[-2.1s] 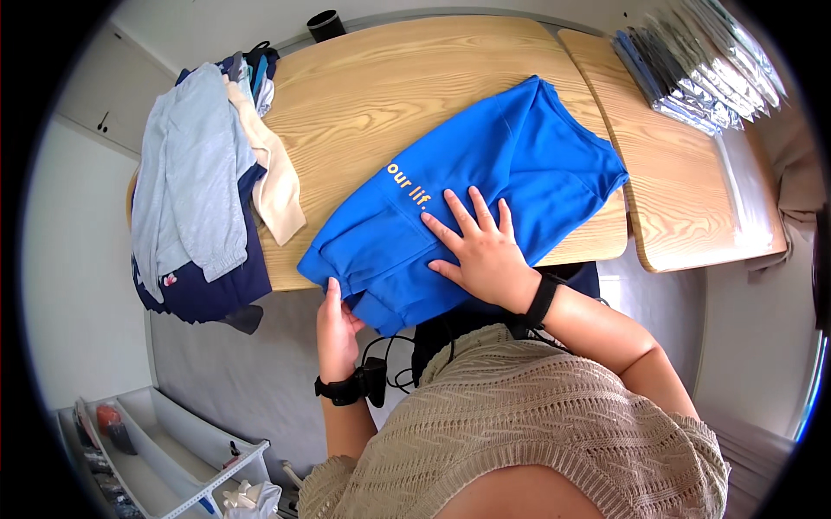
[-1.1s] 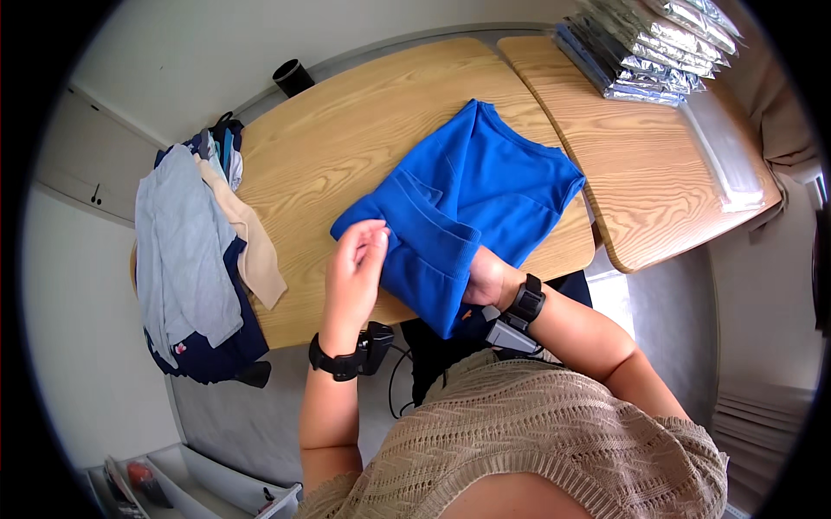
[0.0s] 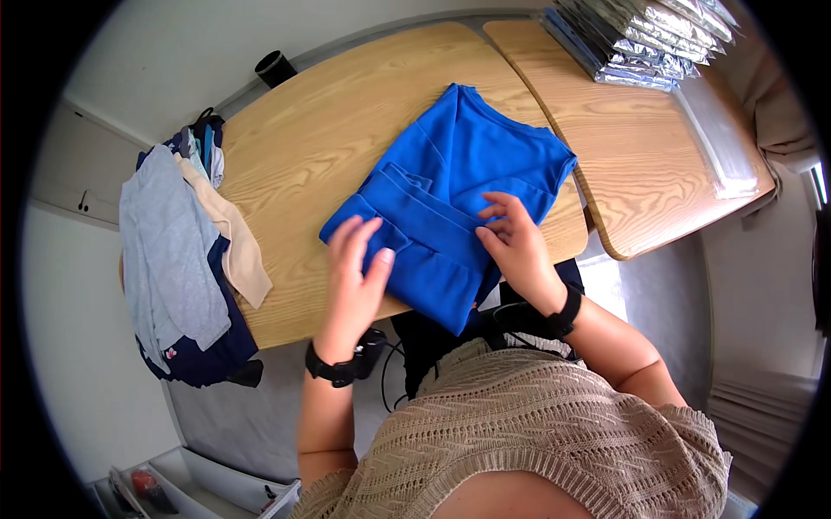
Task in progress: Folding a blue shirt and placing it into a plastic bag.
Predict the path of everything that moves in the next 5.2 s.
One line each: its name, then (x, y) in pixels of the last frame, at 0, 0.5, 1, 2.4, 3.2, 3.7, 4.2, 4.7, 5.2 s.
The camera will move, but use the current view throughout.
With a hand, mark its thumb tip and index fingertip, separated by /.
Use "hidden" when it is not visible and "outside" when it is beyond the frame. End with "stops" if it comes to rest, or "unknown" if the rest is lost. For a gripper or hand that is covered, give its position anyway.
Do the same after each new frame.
blue sweatshirt with orange lettering: (452, 205) (454, 213) (460, 214) (473, 233) (469, 177) (465, 172) (463, 144) (468, 192) (480, 183)
left hand: (386, 254)/(377, 222) (370, 269)/(360, 240) (397, 227)/(394, 222) (387, 302)/(412, 251) (397, 169)/(399, 176) (392, 153)/(394, 160) (356, 196)/(347, 155) (427, 271)/(426, 224) (442, 282)/(446, 247)
right hand: (475, 231)/(486, 201) (478, 255)/(489, 225) (513, 240)/(519, 228) (536, 267)/(519, 231) (529, 155)/(524, 176) (532, 137)/(532, 145) (588, 164)/(578, 142) (558, 215)/(540, 193) (574, 241)/(560, 213)

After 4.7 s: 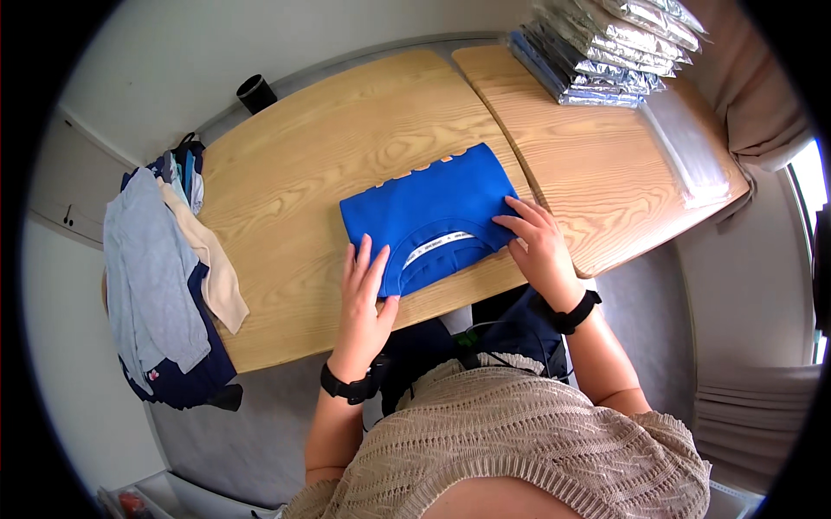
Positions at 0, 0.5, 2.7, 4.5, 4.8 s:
blue sweatshirt with orange lettering: (431, 218) (442, 209) (459, 191) (504, 182) (613, 201)
clear plastic bag: hidden hidden (440, 186) (348, 252) (359, 221)
left hand: (394, 295)/(391, 250) (409, 305)/(412, 272) (397, 304)/(404, 288) (284, 305)/(260, 285) (306, 275)/(281, 255)
right hand: (520, 237)/(501, 217) (537, 261)/(522, 234) (430, 321)/(433, 313) (551, 187)/(535, 179) (654, 231)/(644, 212)

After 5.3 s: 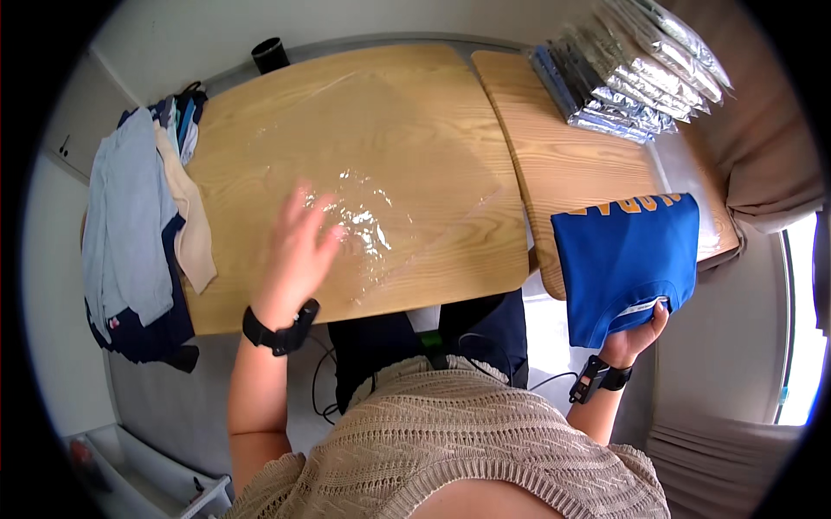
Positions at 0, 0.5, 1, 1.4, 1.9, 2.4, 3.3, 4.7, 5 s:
blue sweatshirt with orange lettering: (623, 262) (571, 264) (453, 295) (455, 253) (424, 240) (404, 237) (331, 162) (307, 154) (317, 152)
clear plastic bag: (370, 188) (367, 182) (369, 173) (363, 172) (343, 184) (361, 189) (351, 179) (336, 209) (352, 208)
left hand: (338, 232)/(327, 196) (386, 295)/(374, 255) (357, 263)/(367, 212) (359, 281)/(373, 234) (352, 293)/(362, 249) (441, 307)/(425, 274) (434, 291)/(409, 261) (265, 278)/(279, 291) (280, 235)/(286, 256)
right hand: (660, 307)/(650, 278) (620, 299)/(597, 268) (503, 295)/(471, 278) (504, 235)/(471, 228) (456, 242)/(437, 236) (434, 232)/(412, 231) (353, 159)/(339, 166) (461, 188)/(452, 195) (445, 176)/(448, 185)

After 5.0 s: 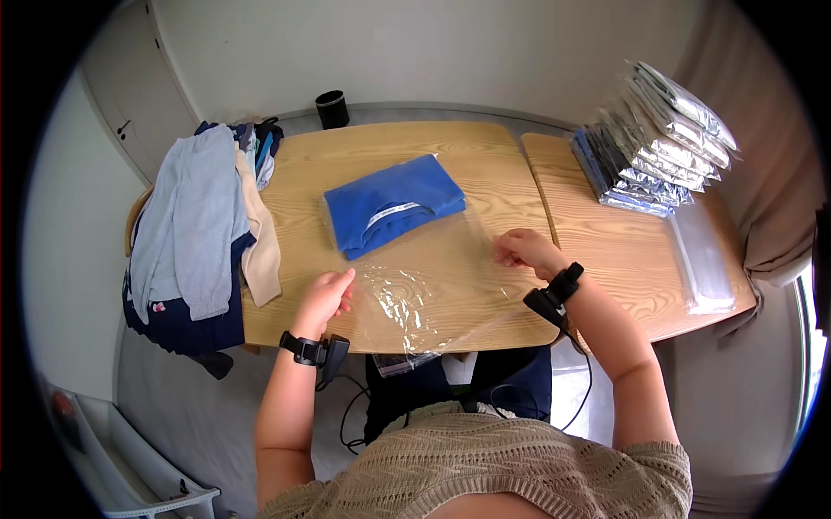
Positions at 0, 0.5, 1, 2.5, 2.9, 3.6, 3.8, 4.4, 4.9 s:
blue sweatshirt with orange lettering: (393, 204) (425, 241) (425, 241) (466, 262) (467, 278) (465, 289) stops
clear plastic bag: (415, 257) (433, 294) (431, 297) (465, 313) (467, 324) (465, 292) (468, 286) stops
left hand: (349, 268)/(349, 288) (341, 299)/(344, 318) (387, 304)/(392, 263) (362, 329)/(387, 307) (374, 332)/(384, 328) (373, 293)/(376, 328) (381, 291)/(376, 325) (372, 318)/(374, 332) (367, 308)/(367, 325)
right hand: (496, 240)/(497, 248) (543, 303)/(544, 305) (464, 302)/(445, 262) (545, 330)/(540, 301) (547, 325)/(538, 320) (547, 298)/(542, 323) (550, 300)/(546, 320) (551, 302)/(548, 328) (551, 321)/(554, 335)

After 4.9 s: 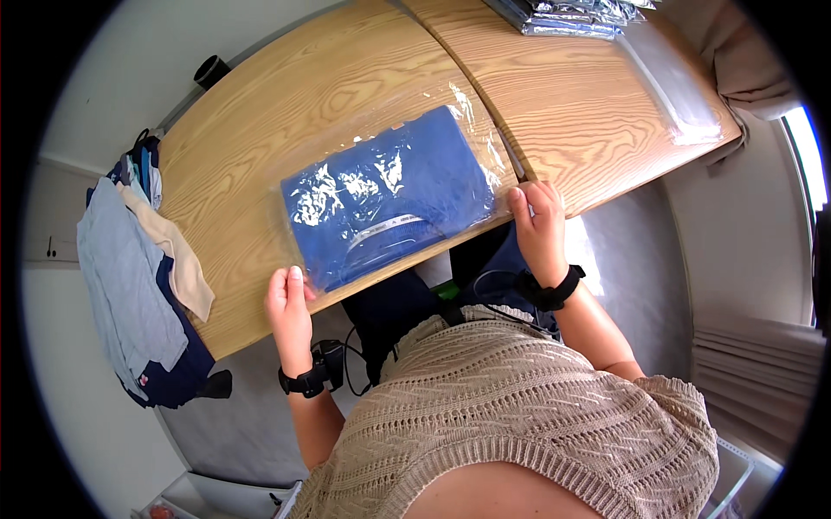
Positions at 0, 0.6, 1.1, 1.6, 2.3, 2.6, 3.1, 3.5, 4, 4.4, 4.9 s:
left hand: (294, 267)/(304, 284) (303, 268)/(308, 290) (304, 263)/(310, 284) (401, 257)/(402, 176) (401, 264)/(404, 186) (402, 261)/(402, 183) (394, 246)/(394, 173) (386, 266)/(387, 201) (384, 263)/(387, 199) (333, 247)/(337, 229) (323, 285)/(324, 253)
right hand: (510, 192)/(520, 207) (525, 193)/(534, 213) (417, 239)/(407, 202) (409, 217)/(408, 169) (413, 228)/(412, 174) (412, 226)/(410, 174) (410, 218)/(399, 161) (407, 219)/(402, 172) (407, 217)/(403, 170) (493, 214)/(488, 179) (514, 203)/(526, 168)

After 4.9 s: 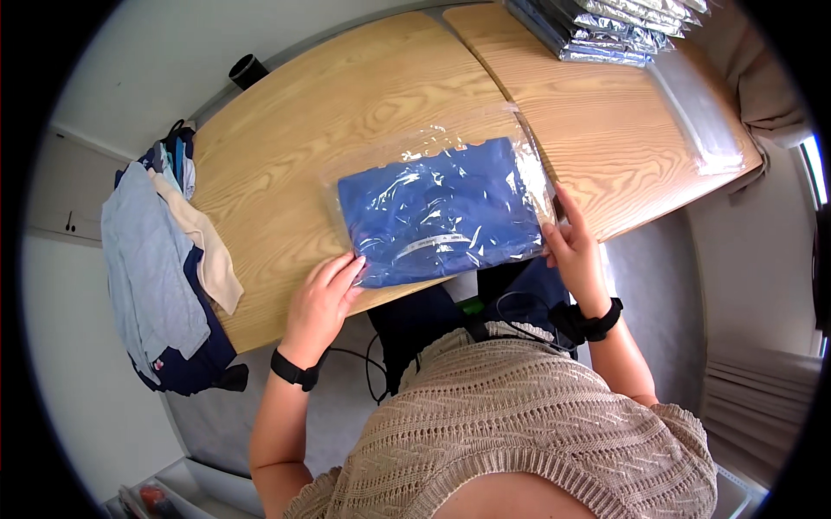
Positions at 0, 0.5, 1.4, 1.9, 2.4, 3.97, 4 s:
blue sweatshirt with orange lettering: (436, 213) (420, 200) (424, 199) (431, 230) (423, 229) (433, 229) (434, 228)
clear plastic bag: (439, 205) (424, 199) (425, 205) (435, 238) (426, 237) (436, 236) (437, 236)
left hand: (357, 290)/(360, 260) (281, 218)/(293, 216) (334, 236)/(333, 249) (364, 277)/(356, 286) (372, 254)/(338, 209) (415, 264)/(400, 196) (412, 263)/(396, 194)
right hand: (545, 226)/(558, 193) (521, 197)/(528, 160) (521, 171)/(519, 180) (518, 226)/(530, 186) (492, 211)/(492, 175) (419, 256)/(421, 205) (414, 260)/(415, 209)

